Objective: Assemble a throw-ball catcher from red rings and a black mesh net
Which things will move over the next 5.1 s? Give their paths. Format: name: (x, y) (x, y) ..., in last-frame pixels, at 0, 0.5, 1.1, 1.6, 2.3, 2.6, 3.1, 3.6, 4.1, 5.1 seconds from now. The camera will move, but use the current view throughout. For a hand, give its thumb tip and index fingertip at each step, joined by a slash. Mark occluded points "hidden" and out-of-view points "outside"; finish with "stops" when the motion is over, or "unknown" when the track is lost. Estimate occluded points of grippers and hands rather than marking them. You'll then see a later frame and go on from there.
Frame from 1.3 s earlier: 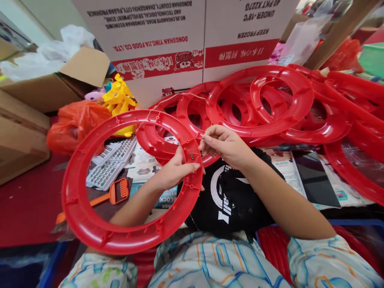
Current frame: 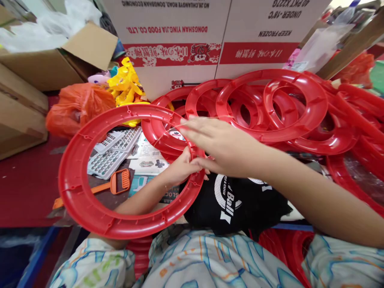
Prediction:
large red plastic ring: (132, 170) (127, 173) (116, 176) (126, 167) (122, 168) (139, 175) (128, 166) (117, 167) (147, 176) (151, 185)
thin pale wire string: (173, 130) (215, 130) (245, 131) (223, 135) (271, 176) (273, 177) (281, 179) (276, 182) (273, 187) (254, 184)
left hand: (209, 166)/(204, 152) (209, 167)/(198, 153) (206, 171)/(198, 153) (205, 169)/(196, 151) (204, 176)/(203, 150) (205, 171)/(204, 151) (206, 166)/(201, 147) (202, 166)/(200, 148) (211, 176)/(203, 165) (209, 177)/(207, 170)

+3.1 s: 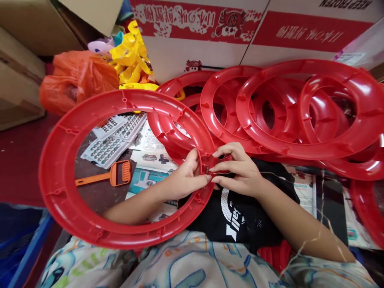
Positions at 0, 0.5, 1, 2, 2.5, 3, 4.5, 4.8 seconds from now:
large red plastic ring: (127, 168) (115, 166) (148, 181) (152, 190) (154, 189) (149, 184) (147, 191) (145, 193)
thin pale wire string: (321, 228) (311, 228) (305, 232) (276, 215) (275, 212) (271, 210) hidden (242, 116)
left hand: (218, 180)/(213, 153) (211, 175)/(211, 153) (222, 191)/(213, 175) (218, 189)/(216, 179) (218, 190)/(216, 178) (216, 187)/(210, 172) (218, 184)/(212, 172) (216, 183)/(212, 171)
right hand: (210, 180)/(210, 172) (208, 174)/(204, 173) (209, 182)/(210, 176) (209, 177)/(211, 173) (210, 178)/(213, 175) (209, 179)/(214, 179) unknown

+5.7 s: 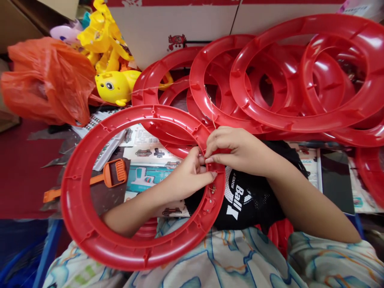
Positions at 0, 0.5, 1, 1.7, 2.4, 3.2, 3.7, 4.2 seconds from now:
large red plastic ring: (143, 186) (146, 182) (151, 183) (142, 182) (147, 184) (151, 182) (148, 184) (156, 182)
thin pale wire string: (201, 92) (210, 104) (209, 117) (208, 118) (209, 109) (213, 110) (203, 112) (208, 119)
left hand: (219, 174)/(209, 159) (219, 179)/(213, 161) (223, 185)/(214, 161) (215, 177)/(214, 159) (216, 180)/(215, 164) (222, 176)/(216, 164) (216, 184)/(212, 168) (228, 189)/(223, 168)
right hand: (208, 156)/(208, 159) (212, 162)/(211, 160) (213, 165)/(212, 162) (212, 163)/(210, 163) (209, 161)/(211, 166) (213, 168)/(216, 170) (214, 161)/(213, 162) (215, 162)/(214, 165)

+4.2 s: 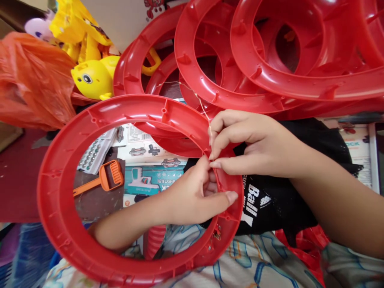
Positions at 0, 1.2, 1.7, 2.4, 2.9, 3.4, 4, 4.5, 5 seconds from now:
large red plastic ring: (140, 190) (132, 191) (137, 192) (132, 194) (120, 192) (126, 201) (139, 203) (136, 205) (129, 201)
thin pale wire string: (198, 98) (188, 81) (198, 101) (201, 56) (201, 42) (209, 101) (219, 107) (212, 77) (234, 63)
left hand: (237, 193)/(229, 164) (234, 188)/(223, 168) (226, 169)/(225, 170) (233, 174)/(225, 164) (227, 168)/(222, 156) (233, 205)/(236, 170) (242, 218)/(241, 181) (231, 179)/(228, 170) (228, 190)/(225, 182)
right hand: (214, 158)/(214, 161) (208, 159)/(215, 160) (206, 159)/(210, 155) (207, 158)/(216, 155) (212, 160)/(215, 153) (208, 179)/(210, 177) (221, 177)/(224, 174) (218, 171)/(217, 169) (218, 181)/(222, 181)

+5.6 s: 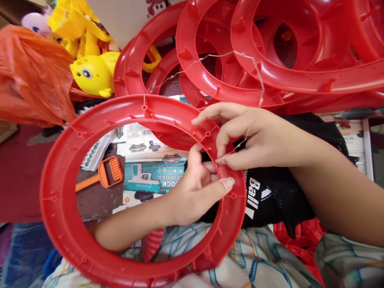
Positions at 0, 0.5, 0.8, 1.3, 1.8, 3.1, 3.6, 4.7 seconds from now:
large red plastic ring: (143, 190) (148, 202) (118, 201) (121, 194) (119, 193) (133, 192) (142, 197) (124, 188)
thin pale wire string: (240, 54) (245, 55) (221, 81) (224, 81) (200, 106) (208, 92) (199, 102) (168, 120)
left hand: (234, 178)/(220, 149) (243, 168)/(222, 147) (225, 186)/(220, 169) (234, 180)/(224, 158) (225, 198)/(222, 169) (226, 168)/(223, 148) (233, 186)/(225, 158) (220, 165)/(210, 149)
right hand: (223, 157)/(225, 163) (223, 163)/(223, 166) (225, 169)/(222, 173) (221, 167)/(223, 169) (215, 166)/(215, 166) (215, 158)/(221, 158) (216, 161)/(220, 164) (208, 161)/(209, 163)

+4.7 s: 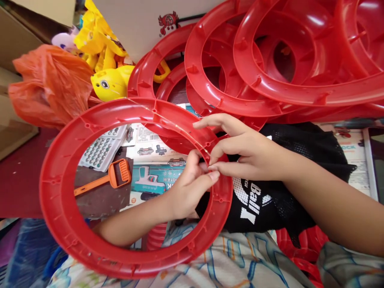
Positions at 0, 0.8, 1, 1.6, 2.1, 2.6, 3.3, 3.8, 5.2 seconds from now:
large red plastic ring: (136, 188) (137, 193) (149, 195) (152, 192) (138, 192) (136, 181) (139, 182) (137, 186) (140, 183)
thin pale wire string: (177, 128) (174, 114) (180, 115) (184, 99) (182, 110) (181, 118) (191, 67) (168, 101) (260, 128)
left hand: (222, 170)/(213, 155) (227, 189)/(222, 174) (235, 190)/(226, 167) (230, 173)/(229, 163) (229, 187)/(230, 176) (227, 192)/(225, 178) (227, 170)/(225, 166) (223, 188)/(219, 177) (227, 192)/(226, 175)
right hand: (212, 166)/(212, 167) (213, 169)/(214, 169) (212, 169)/(215, 170) (217, 170)/(221, 166) (220, 168)/(226, 167) (217, 163)/(218, 165) (212, 163)/(216, 164) (214, 179)/(206, 174) (211, 171)/(216, 173)

